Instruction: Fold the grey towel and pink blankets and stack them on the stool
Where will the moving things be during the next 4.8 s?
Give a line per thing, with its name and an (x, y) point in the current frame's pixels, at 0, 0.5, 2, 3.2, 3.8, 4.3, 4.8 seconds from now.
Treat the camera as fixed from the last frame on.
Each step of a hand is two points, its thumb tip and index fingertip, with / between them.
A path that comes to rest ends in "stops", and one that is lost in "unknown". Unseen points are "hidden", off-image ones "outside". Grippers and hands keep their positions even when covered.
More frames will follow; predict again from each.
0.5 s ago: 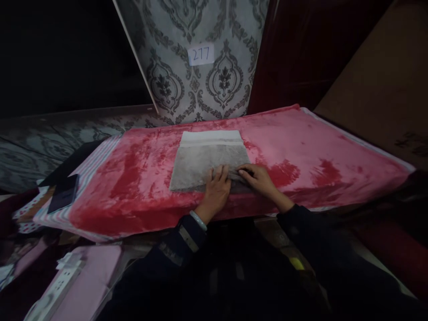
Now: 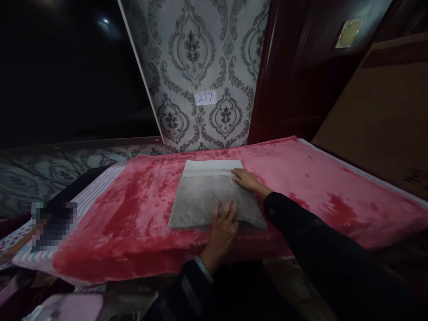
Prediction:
left hand: (236, 224)/(235, 226) (240, 226)/(235, 229) (209, 205)/(204, 190) (202, 226)/(207, 216) (198, 229)/(204, 222) (213, 219)/(205, 203) (184, 222)/(181, 211)
right hand: (233, 178)/(230, 171) (226, 165)/(226, 162) (219, 201)/(216, 186) (238, 224)/(227, 213) (236, 228)/(227, 221) (230, 220)/(225, 205) (241, 227)/(236, 211)

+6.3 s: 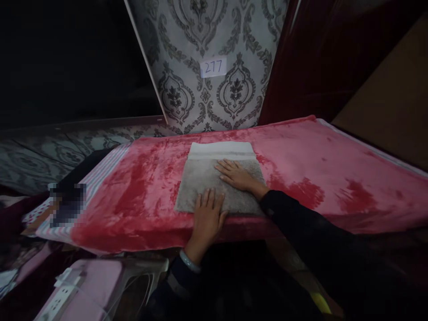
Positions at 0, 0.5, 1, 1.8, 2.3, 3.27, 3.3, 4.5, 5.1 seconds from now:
left hand: (225, 209)/(223, 194) (231, 221)/(235, 206) (207, 194)/(204, 182) (227, 187)/(221, 173) (227, 186)/(221, 173) (205, 190)/(198, 178) (204, 191)/(196, 179) (233, 192)/(226, 177) (229, 190)/(219, 177)
right hand: (220, 177)/(214, 168) (220, 177)/(214, 167) (219, 204)/(214, 188) (236, 180)/(237, 168) (250, 190)/(247, 177) (233, 201)/(231, 185) (233, 202)/(231, 185) (236, 186)/(235, 173) (224, 173)/(222, 161)

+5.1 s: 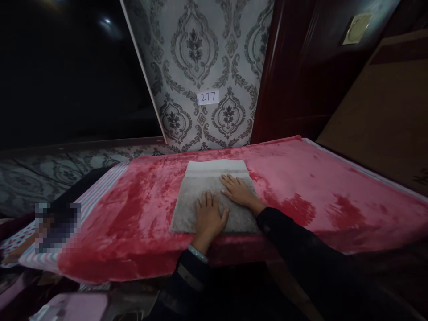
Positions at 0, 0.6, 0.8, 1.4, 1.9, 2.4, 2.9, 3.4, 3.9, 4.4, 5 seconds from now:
left hand: (225, 208)/(216, 195) (220, 219)/(210, 204) (209, 231)/(205, 214) (207, 216)/(208, 205) (210, 223)/(205, 207) (182, 223)/(182, 214) (180, 215)/(177, 204) (216, 213)/(215, 199) (221, 215)/(218, 201) (219, 197)/(217, 185) (198, 190)/(192, 179)
right hand: (221, 191)/(219, 179) (213, 191)/(211, 179) (207, 200)/(204, 186) (224, 227)/(214, 213) (242, 237)/(235, 214) (263, 232)/(260, 212) (259, 215)/(257, 199) (236, 219)/(231, 203) (232, 208)/(229, 195) (232, 190)/(229, 182) (224, 189)/(222, 179)

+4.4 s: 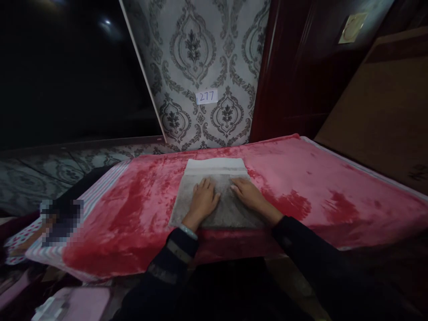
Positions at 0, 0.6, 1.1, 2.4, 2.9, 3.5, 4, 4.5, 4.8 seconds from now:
folded grey towel: (216, 191) (216, 191) (216, 191) (216, 191) (216, 191) (217, 192) (218, 184) (231, 143) (223, 144)
left hand: (217, 193)/(215, 182) (197, 187)/(191, 177) (213, 171)/(208, 165) (218, 206)/(217, 191) (207, 225)/(200, 208) (225, 225)/(222, 205) (207, 200)/(214, 191) (221, 119)/(217, 116) (164, 80)/(174, 105)
right hand: (230, 187)/(227, 180) (222, 186)/(220, 177) (220, 173)/(220, 166) (232, 204)/(230, 191) (258, 219)/(256, 205) (255, 213)/(255, 204) (271, 204)/(265, 202) (245, 190)/(247, 189) (262, 178)/(258, 172)

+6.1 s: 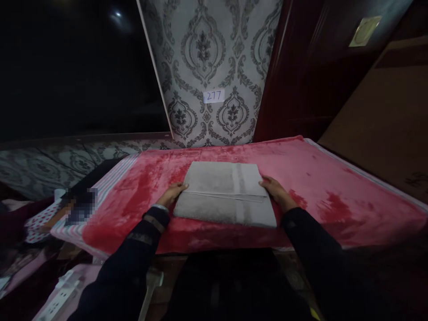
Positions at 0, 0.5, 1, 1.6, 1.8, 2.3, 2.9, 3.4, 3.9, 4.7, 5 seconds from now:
left hand: (193, 183)/(190, 185) (211, 174)/(208, 165) (208, 175)/(204, 168) (205, 174)/(202, 168) (205, 173)/(202, 168) (208, 173)/(204, 167) (208, 193)/(206, 182) (204, 195)/(203, 185) (200, 204)/(201, 192) (196, 206)/(197, 196) (194, 206)/(195, 196)
right hand: (258, 182)/(259, 176) (220, 174)/(222, 163) (243, 176)/(246, 168) (210, 170)/(211, 164) (223, 168)/(226, 162) (249, 175)/(252, 169) (227, 196)/(229, 184) (241, 200)/(244, 186) (213, 213)/(213, 199) (199, 191)/(196, 179) (199, 195)/(196, 185)

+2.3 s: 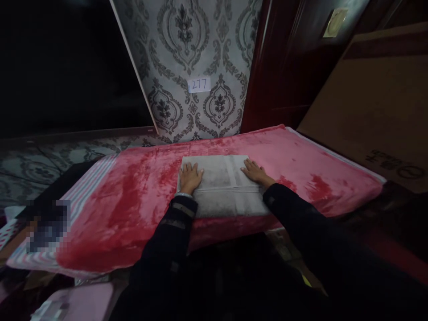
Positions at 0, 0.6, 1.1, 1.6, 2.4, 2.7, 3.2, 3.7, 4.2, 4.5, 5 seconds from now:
folded grey towel: (221, 185) (221, 185) (221, 185) (221, 185) (221, 185) (221, 185) (221, 185) (221, 185) (221, 185) (225, 197) (229, 193)
left hand: (201, 170)/(195, 163) (203, 189)/(200, 178) (201, 193)/(197, 183) (197, 203)/(196, 190) (193, 205)/(192, 195) (190, 205)/(191, 194) (183, 199)/(181, 189) (184, 187)/(180, 189) (186, 187)/(186, 189) (196, 180)/(192, 177) (207, 179)/(206, 168)
right hand: (242, 167)/(244, 161) (223, 190)/(223, 178) (239, 193)/(238, 179) (212, 210)/(210, 195) (194, 188)/(190, 177) (195, 194)/(190, 183) (202, 215)/(197, 199) (224, 219)/(216, 204) (228, 207)/(222, 194) (216, 172)/(202, 159) (210, 157)/(208, 161)

